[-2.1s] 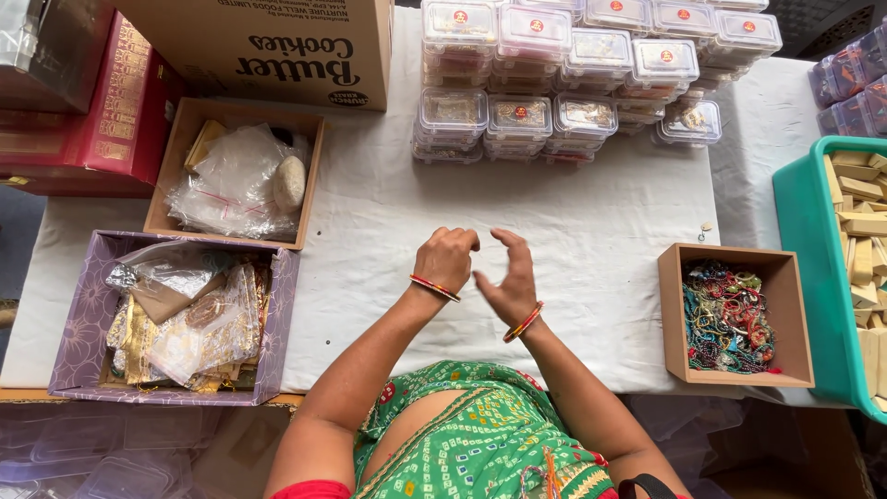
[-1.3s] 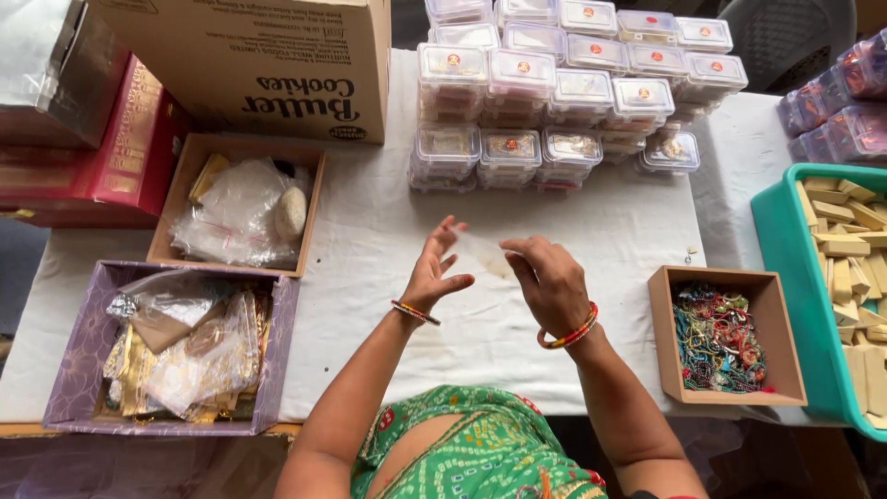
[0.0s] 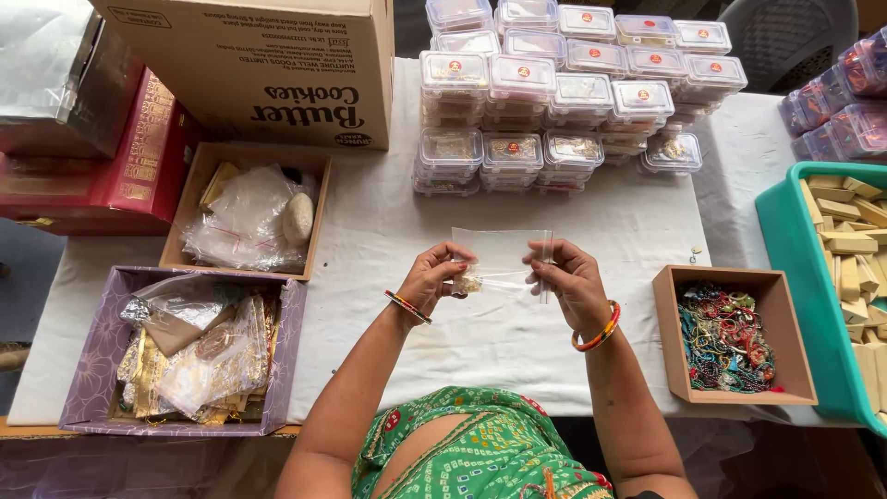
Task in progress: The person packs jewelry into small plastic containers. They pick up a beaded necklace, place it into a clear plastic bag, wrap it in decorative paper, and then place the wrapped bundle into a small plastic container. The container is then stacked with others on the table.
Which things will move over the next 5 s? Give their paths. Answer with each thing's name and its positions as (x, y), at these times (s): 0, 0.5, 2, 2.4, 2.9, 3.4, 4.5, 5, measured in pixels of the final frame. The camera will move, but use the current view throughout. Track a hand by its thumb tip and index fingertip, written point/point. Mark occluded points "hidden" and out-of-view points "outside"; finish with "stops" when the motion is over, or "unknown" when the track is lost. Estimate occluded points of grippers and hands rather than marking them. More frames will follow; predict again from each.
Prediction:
small clear plastic bag with jewelry: (500, 259) (500, 266) (488, 255) (485, 261) (487, 273) (504, 265) (502, 276) (505, 280)
gold patterned foil pouch: (215, 360) (215, 360) (215, 360) (215, 360) (215, 360) (215, 360) (219, 352) (281, 254)
left hand: (464, 263)/(467, 259) (453, 257)/(466, 252) (482, 266)/(486, 249) (482, 277)/(471, 250) (491, 273)/(480, 239) (303, 285)/(286, 266) (210, 363)/(207, 346) (286, 296)/(292, 273)
right hand: (539, 263)/(534, 244) (546, 264)/(536, 246) (498, 277)/(492, 261) (499, 279)/(496, 265) (504, 276)/(500, 269) (519, 266)/(517, 267) (518, 274)/(515, 276) (521, 277)/(518, 277)

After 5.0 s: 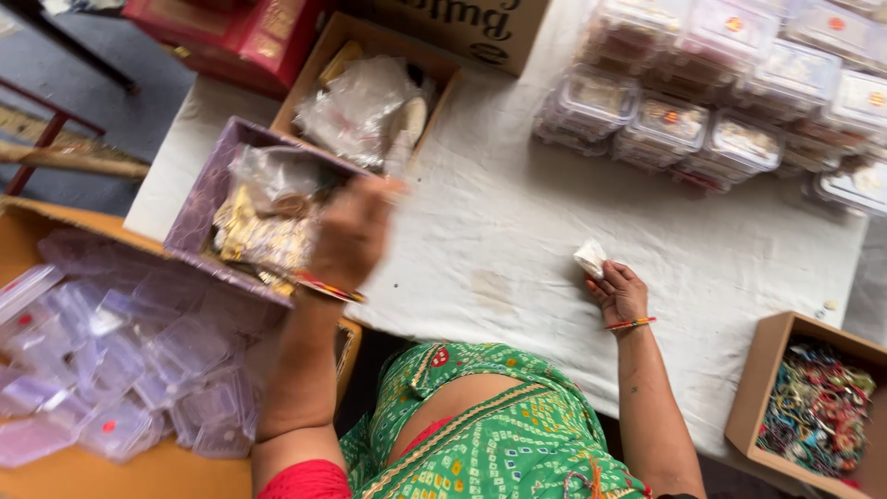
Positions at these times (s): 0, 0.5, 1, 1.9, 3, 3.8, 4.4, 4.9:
gold patterned foil pouch: (395, 164) (536, 182) (505, 171) (542, 218) (538, 215) (546, 217) (545, 215) (545, 204)
left hand: (383, 205)/(396, 185) (479, 159)/(487, 144) (522, 237)/(525, 211) (544, 274)/(570, 258) (531, 278)/(558, 252) (546, 209)/(556, 185) (534, 215)/(542, 204) (507, 232)/(496, 168)
right hand: (609, 262)/(605, 260) (607, 262)/(601, 262) (607, 263)/(601, 263) (576, 256)/(580, 251) (529, 248)/(534, 224) (528, 220)/(536, 199) (522, 283)/(523, 265) (580, 210)/(572, 195)

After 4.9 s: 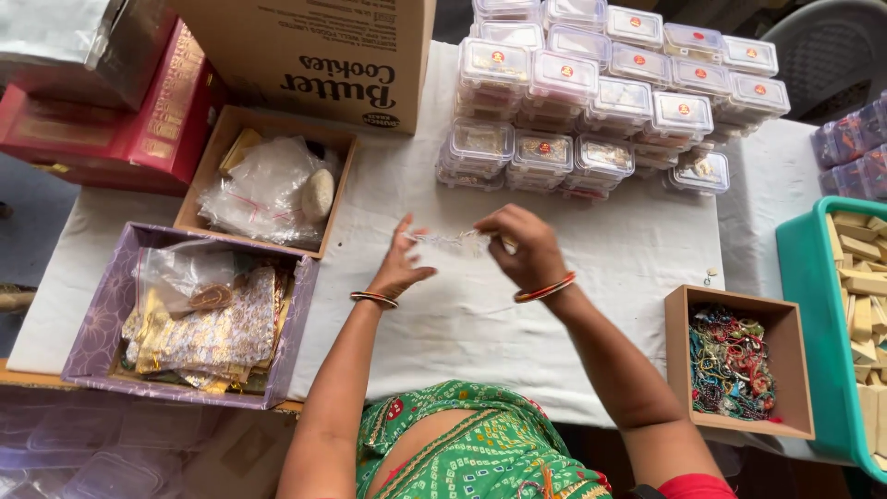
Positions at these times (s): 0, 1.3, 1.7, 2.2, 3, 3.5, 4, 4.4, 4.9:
gold patterned foil pouch: (457, 243) (491, 295) (496, 292) (515, 293) (518, 275) (558, 229) (528, 239) (521, 251) (571, 262)
left hand: (435, 271)/(411, 213) (445, 316)/(450, 295) (479, 323)/(468, 289) (467, 296)/(469, 287) (501, 296)/(498, 273) (524, 270)/(533, 246) (493, 226)/(521, 217) (524, 240)/(525, 225) (565, 229)/(574, 235)
right hand: (493, 239)/(481, 227) (536, 318)/(532, 307) (529, 293)/(526, 291) (556, 277)/(550, 270) (543, 271)/(530, 259) (583, 187)/(579, 166) (548, 271)/(543, 266) (586, 289)/(584, 294) (592, 273)/(585, 263)

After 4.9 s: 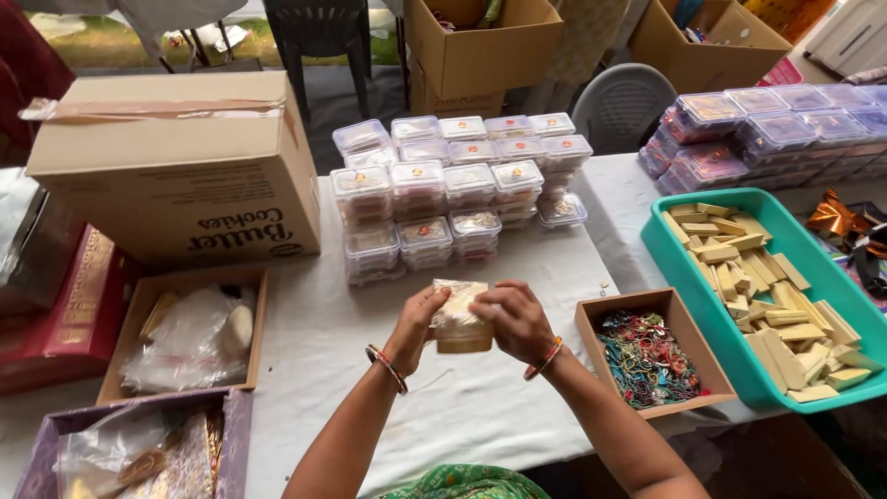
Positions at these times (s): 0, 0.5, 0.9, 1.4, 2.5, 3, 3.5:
gold patterned foil pouch: (462, 315) (499, 300) (492, 300) (464, 300) (464, 306) (478, 342) (459, 329)
left hand: (446, 290)/(459, 294) (490, 316)/(482, 308) (486, 313)/(475, 307) (467, 294)/(445, 275) (461, 318)/(457, 308) (465, 344)/(456, 326) (447, 338)/(420, 314)
right hand: (482, 318)/(468, 311) (511, 319)/(503, 306) (509, 287)/(503, 274) (480, 290)/(473, 276) (485, 311)/(484, 306) (475, 332)/(467, 299) (476, 322)/(474, 303)

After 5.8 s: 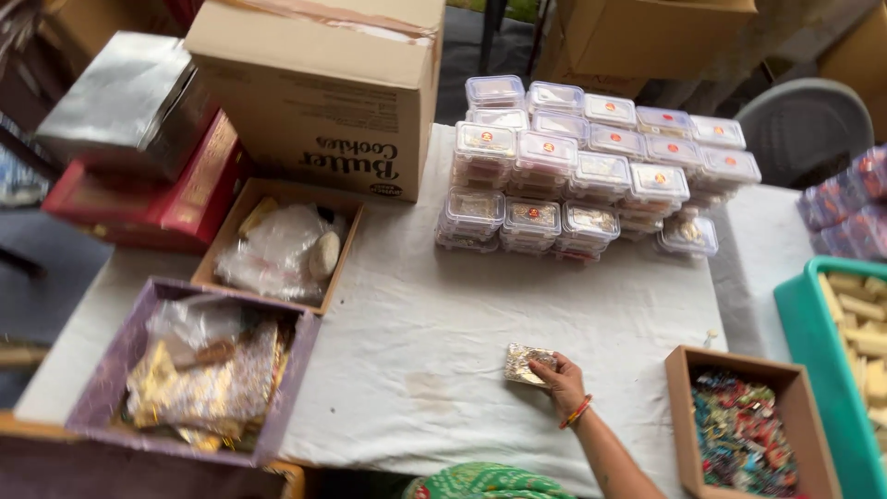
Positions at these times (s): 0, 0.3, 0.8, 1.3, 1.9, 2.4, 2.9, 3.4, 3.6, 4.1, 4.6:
gold patterned foil pouch: (529, 366) (530, 362) (500, 349) (519, 353) (518, 350) (517, 352) (512, 359) (560, 362) (574, 366) (557, 361) (502, 355)
small clear plastic container with hinged lid: hidden hidden hidden hidden hidden hidden (141, 492) (423, 308) (482, 324) (500, 341) (498, 349)
right hand: (531, 363)/(531, 354) (531, 355)/(531, 347) (505, 345)/(508, 335) (521, 354)/(528, 345) (520, 346)/(529, 337) (517, 350)/(526, 341) (519, 354)/(526, 345) (566, 360)/(570, 352) (582, 362)/(585, 354) (566, 359)/(566, 349) (509, 355)/(508, 346)

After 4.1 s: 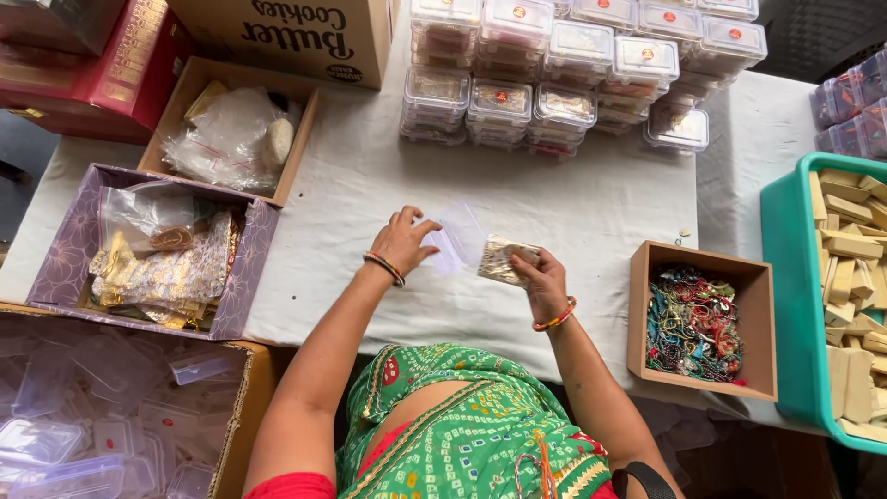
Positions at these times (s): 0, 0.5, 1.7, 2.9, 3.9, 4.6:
gold patterned foil pouch: (507, 261) (455, 256) (445, 268) (450, 262) (452, 264) (463, 258)
small clear plastic container with hinged lid: (452, 243) (451, 251) (449, 257) (450, 257) (452, 262) (463, 257)
left hand: (435, 252)/(436, 232) (450, 286)/(429, 243) (453, 292)/(435, 252) (436, 271)/(430, 251) (437, 275)/(439, 250) (447, 270)/(446, 240)
right hand: (517, 259)/(518, 249) (462, 257)/(462, 248) (458, 254)/(464, 254) (473, 264)/(465, 254) (468, 278)/(467, 241) (480, 272)/(493, 227)

